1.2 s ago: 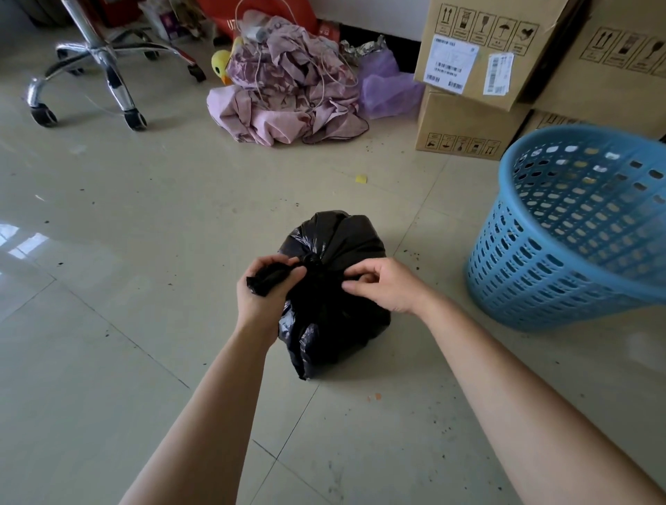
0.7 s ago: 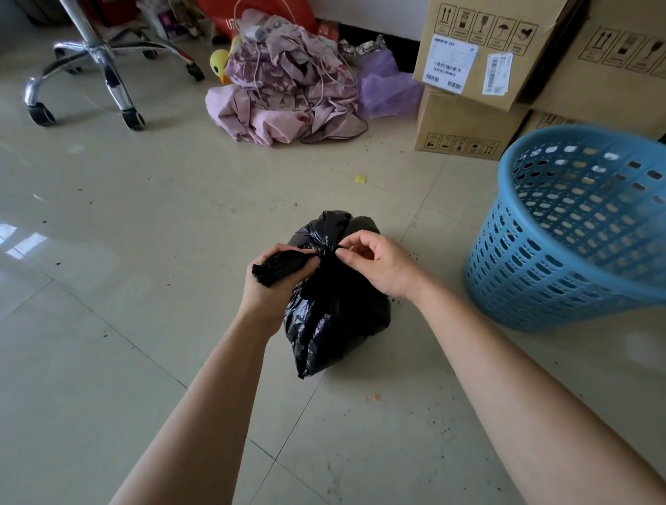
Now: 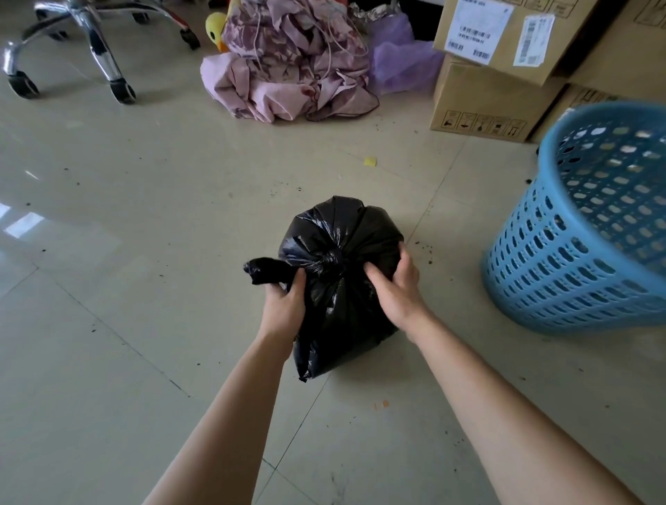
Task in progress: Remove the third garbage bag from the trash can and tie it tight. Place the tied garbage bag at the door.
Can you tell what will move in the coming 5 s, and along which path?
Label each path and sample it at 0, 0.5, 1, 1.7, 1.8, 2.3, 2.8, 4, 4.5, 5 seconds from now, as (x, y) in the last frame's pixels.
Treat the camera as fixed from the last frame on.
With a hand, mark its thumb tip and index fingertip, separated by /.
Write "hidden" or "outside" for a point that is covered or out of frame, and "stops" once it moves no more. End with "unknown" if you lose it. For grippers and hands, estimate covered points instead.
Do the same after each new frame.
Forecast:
tied black garbage bag: (338, 283) (310, 252) hidden hidden hidden hidden hidden hidden hidden hidden
left hand: (301, 267)/(295, 267) (248, 241)/(260, 250) unknown
right hand: (361, 261)/(388, 245) (359, 242)/(374, 222) unknown

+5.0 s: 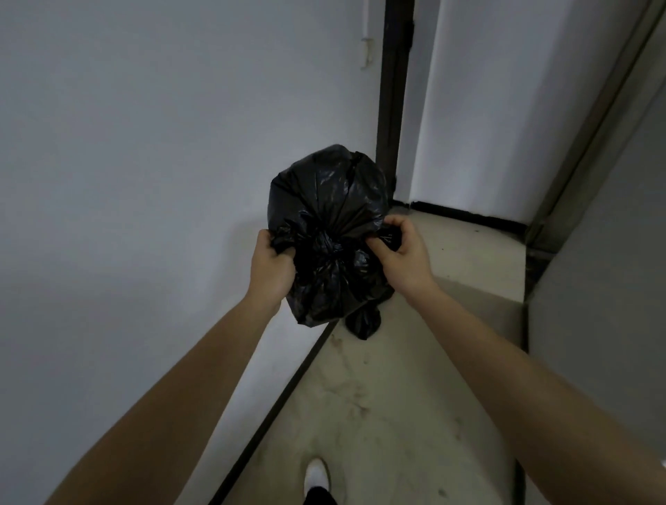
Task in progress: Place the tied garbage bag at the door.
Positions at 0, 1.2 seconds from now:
tied black garbage bag: (330, 235) (358, 285)
left hand: (289, 250)/(287, 237) (345, 285)/(344, 293)
right hand: (369, 238)/(378, 224) (371, 284)/(373, 283)

